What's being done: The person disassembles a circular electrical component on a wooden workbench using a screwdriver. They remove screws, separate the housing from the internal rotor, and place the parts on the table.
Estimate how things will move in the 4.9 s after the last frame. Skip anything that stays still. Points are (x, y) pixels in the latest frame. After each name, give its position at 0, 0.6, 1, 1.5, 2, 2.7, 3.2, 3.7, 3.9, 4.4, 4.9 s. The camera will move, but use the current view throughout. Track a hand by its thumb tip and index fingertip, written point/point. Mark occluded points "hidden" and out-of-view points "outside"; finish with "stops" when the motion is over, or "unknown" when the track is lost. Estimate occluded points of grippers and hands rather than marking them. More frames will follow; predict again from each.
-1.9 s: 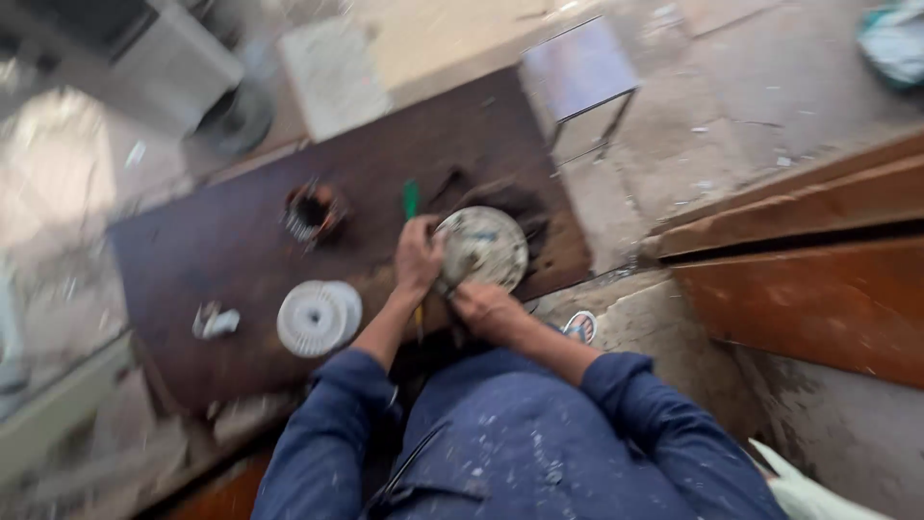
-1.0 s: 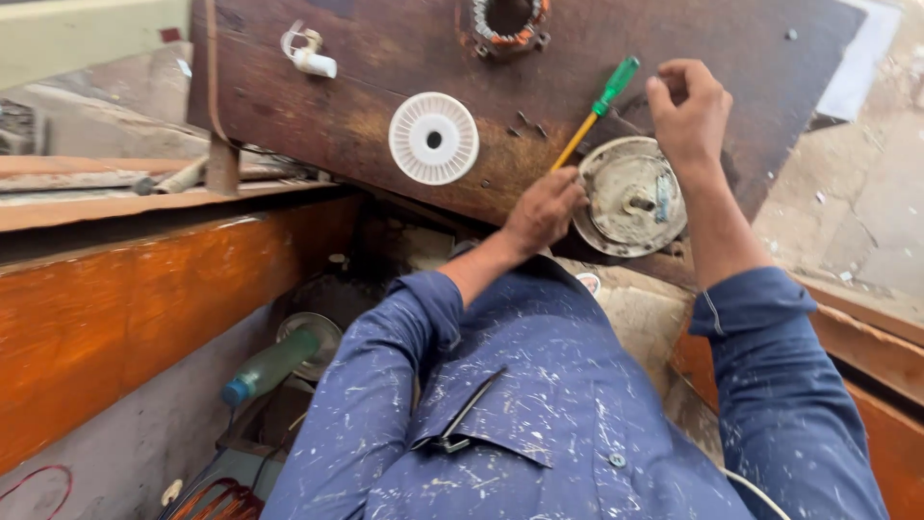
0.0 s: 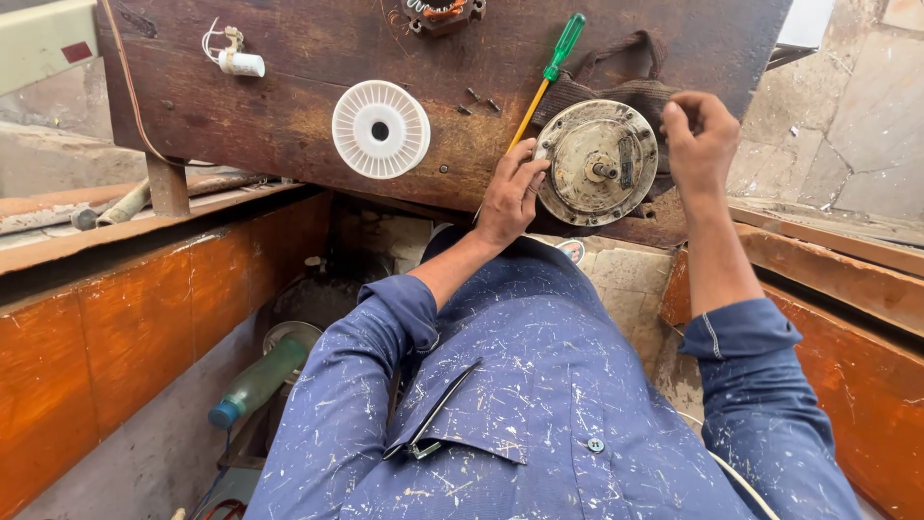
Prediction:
green-handled screwdriver with yellow shaft: (533, 108) (533, 108) (533, 108) (533, 108) (600, 62) (806, 149) (757, 166) (754, 144) (745, 132) (747, 110) (732, 91)
left hand: (546, 175)/(540, 163) (555, 167)/(541, 164) (511, 144)/(504, 147) (482, 145)/(471, 146) (485, 143)/(474, 135) (494, 146)/(475, 123) (619, 120)/(656, 96) (636, 116)/(653, 106) (635, 116)/(651, 105) (630, 120)/(644, 108) (647, 119)/(659, 101)
right hand: (673, 104)/(672, 99) (664, 126)/(666, 121) (626, 109)/(641, 113) (582, 53)/(613, 26) (671, 22)/outside (845, 159)/outside (800, 170)/(872, 157) (769, 145)/(847, 122) (784, 118)/(813, 95) (884, 82)/(810, 100) (683, 87)/(700, 71)

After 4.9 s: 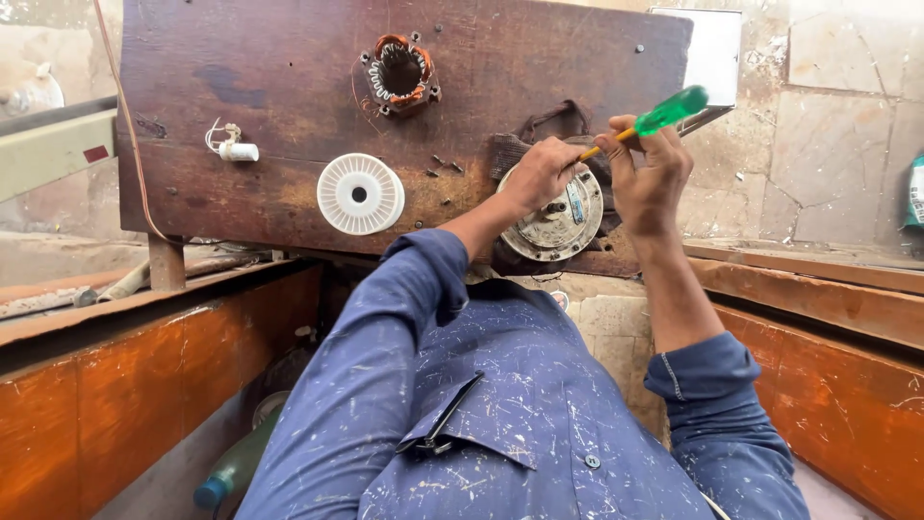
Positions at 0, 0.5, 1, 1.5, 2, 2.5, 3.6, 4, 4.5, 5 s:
green-handled screwdriver with yellow shaft: (630, 133) (640, 119) (764, 157) (695, 278) (689, 274) (653, 266) (627, 265) (631, 262) (610, 140) (605, 142)
round cream metal motor housing: (552, 209) (555, 208) (555, 208) (547, 201) (545, 203) (530, 213) (539, 206) (547, 202) stops
small dark screw: (437, 160) (437, 160) (437, 160) (437, 160) (437, 160) (437, 160) (437, 160) (437, 160) (449, 160) (460, 160)
left hand: (585, 166)/(592, 151) (608, 159)/(611, 139) (576, 162)/(585, 139) (541, 149)/(542, 143) (534, 156)/(533, 148) (576, 252)/(591, 242) (571, 255)/(584, 243) (577, 254)/(583, 242) (445, 162)/(439, 150) (474, 157)/(474, 160)
right hand: (601, 136)/(612, 123) (611, 127)/(618, 114) (686, 153)/(693, 151) (648, 250)/(659, 250) (640, 249)/(654, 248) (618, 265)/(647, 244) (590, 260)/(603, 255) (588, 252)/(595, 247) (615, 173)/(625, 165) (611, 171)/(612, 163)

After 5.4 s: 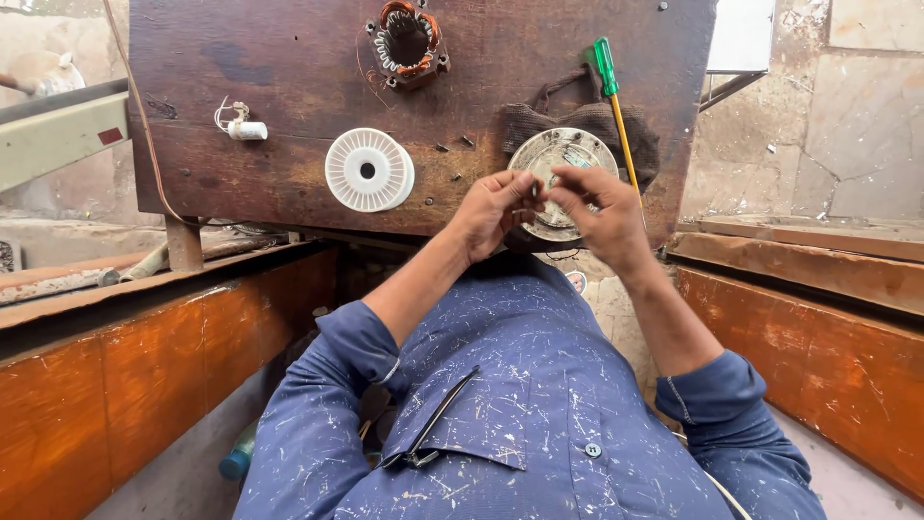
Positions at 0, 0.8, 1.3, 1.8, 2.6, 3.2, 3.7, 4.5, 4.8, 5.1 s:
left hand: (526, 175)/(536, 187) (494, 215)/(498, 230) (466, 216)/(470, 229) (465, 215)/(469, 229) (463, 209)/(470, 219) (458, 155)/(460, 145) (474, 131)/(468, 122) (579, 124)/(563, 120) (578, 123)/(566, 117) (571, 127)/(565, 120)
right hand: (556, 193)/(555, 174) (607, 146)/(609, 136) (599, 151)/(609, 147) (595, 150)/(609, 147) (587, 148)/(588, 140) (618, 188)/(622, 178) (606, 216)/(614, 210) stops

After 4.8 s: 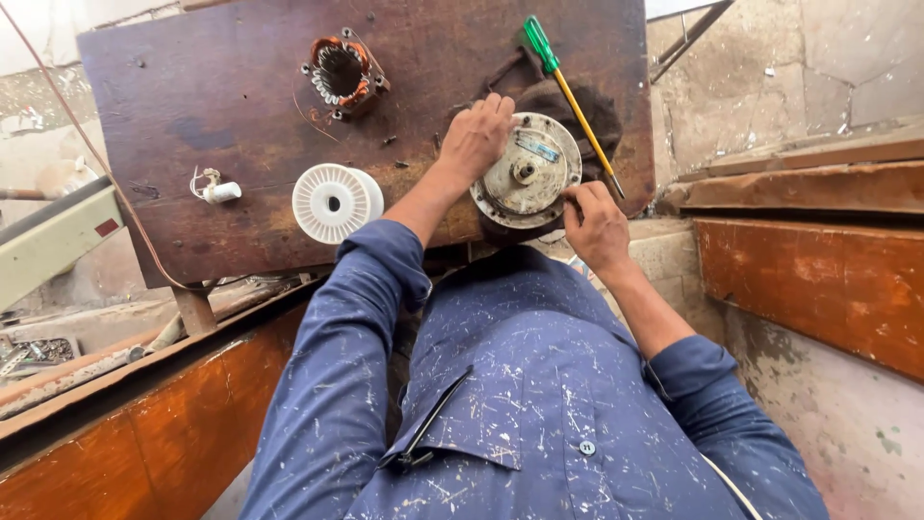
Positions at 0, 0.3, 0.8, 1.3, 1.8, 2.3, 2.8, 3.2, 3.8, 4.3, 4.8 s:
left hand: (516, 119)/(502, 116) (510, 124)/(503, 118) (507, 129)/(502, 117) (534, 120)/(524, 118) (517, 124)/(500, 120) (501, 131)/(502, 120) (508, 128)/(507, 121) (510, 128)/(509, 119) (513, 127)/(502, 128) (506, 129)/(505, 122) (483, 104)/(487, 131)
right hand: (561, 202)/(567, 192) (561, 204)/(570, 194) (571, 184)/(581, 182) (573, 181)/(582, 179) (559, 208)/(570, 201) (555, 208)/(568, 199) (563, 207)/(570, 196) (561, 206)/(570, 199) (563, 206)/(568, 198) (567, 205)/(568, 196) (583, 206)/(580, 192)

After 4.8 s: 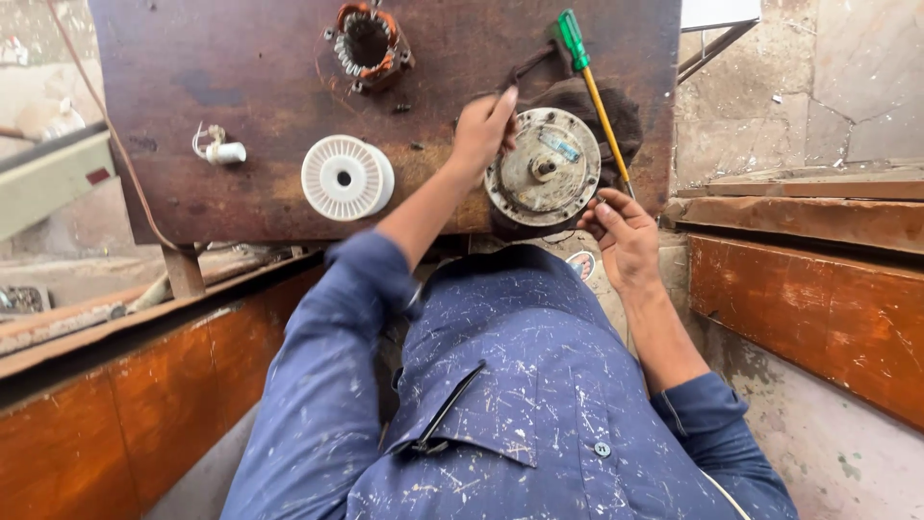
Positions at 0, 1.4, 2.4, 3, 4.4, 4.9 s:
green-handled screwdriver with yellow shaft: (598, 105) (598, 105) (595, 111) (615, 122) (689, 138) (765, 194)
left hand: (510, 94)/(510, 122) (474, 212)/(481, 212) (478, 155)/(472, 145) (570, 174)/(528, 113) (540, 136)/(538, 95) (532, 136)/(524, 99)
right hand: (602, 208)/(600, 193) (538, 237)/(535, 228) (611, 163)/(621, 152) (622, 169)/(620, 172) (616, 211)/(597, 212) (662, 176)/(664, 171)

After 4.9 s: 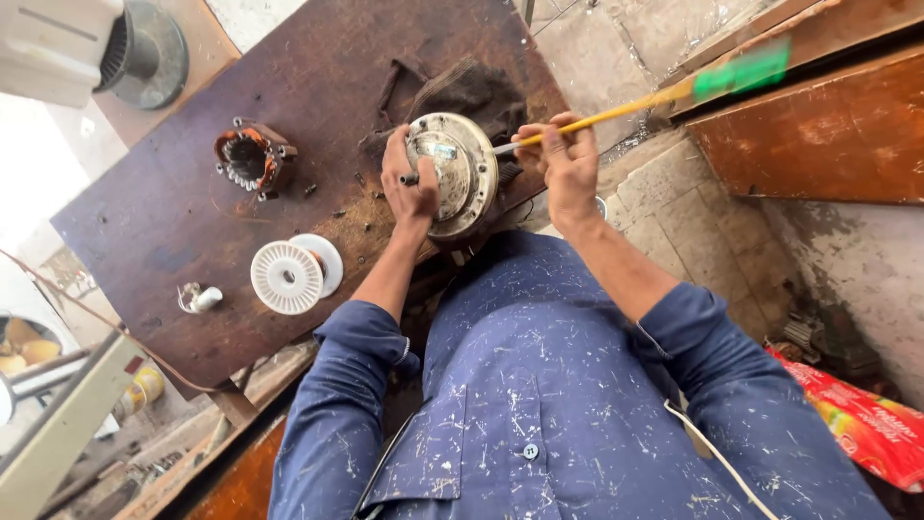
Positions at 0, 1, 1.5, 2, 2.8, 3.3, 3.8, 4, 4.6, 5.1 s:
green-handled screwdriver with yellow shaft: (642, 104) (637, 100) (623, 104) (624, 101) (647, 157) (613, 89) (666, 103) (667, 150) (659, 122) (696, 129)
round cream metal motor housing: (440, 175) (445, 184) (442, 193) (446, 183) (462, 185) (462, 179) (461, 183) (469, 172) (462, 177) (471, 172)
left hand: (422, 160)/(402, 129) (429, 171)/(411, 138) (438, 177)/(416, 135) (435, 177)/(417, 137) (457, 171)/(445, 122) (455, 172)/(441, 125) (455, 166)/(422, 129) (465, 160)/(426, 118) (456, 161)/(435, 115) (468, 154)/(417, 124)
right hand: (551, 131)/(552, 124) (538, 138)/(547, 135) (524, 152)/(532, 148) (524, 152)/(532, 149) (557, 173)/(560, 170) (535, 152)/(540, 152) (560, 136)/(562, 134) (575, 159)/(575, 158) (548, 149)/(552, 149) (585, 145)/(583, 144)

